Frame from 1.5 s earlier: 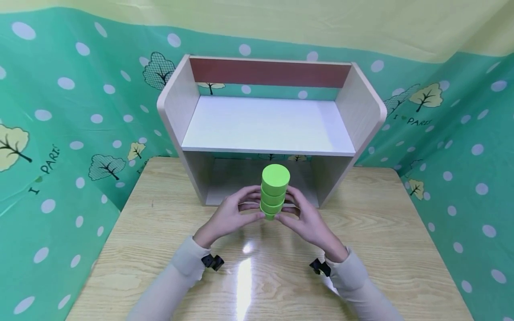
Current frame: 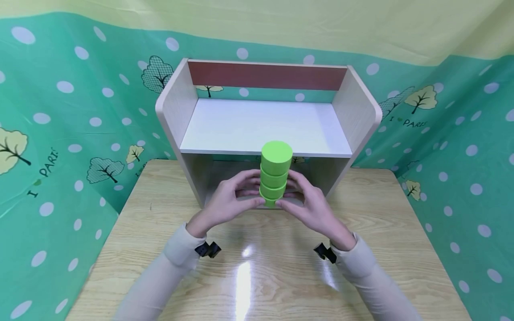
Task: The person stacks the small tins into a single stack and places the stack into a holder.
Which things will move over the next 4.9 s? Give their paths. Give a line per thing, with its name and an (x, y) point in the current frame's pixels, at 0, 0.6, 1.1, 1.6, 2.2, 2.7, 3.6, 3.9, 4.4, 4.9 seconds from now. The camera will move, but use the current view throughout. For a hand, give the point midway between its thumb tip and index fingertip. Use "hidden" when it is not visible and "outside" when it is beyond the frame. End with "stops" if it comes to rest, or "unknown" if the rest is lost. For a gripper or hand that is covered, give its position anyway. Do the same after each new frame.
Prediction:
stack of green round tins: (275, 171) (275, 160) (276, 146) (275, 129) (276, 110) (275, 107) (274, 103) (274, 102) (274, 101) (273, 97)
left hand: (260, 188) (261, 178) (260, 165) (259, 151) (261, 132) (261, 126) (259, 123) stops
right hand: (277, 189) (276, 178) (277, 165) (277, 150) (277, 131) (276, 125) (275, 120) (276, 119) stops

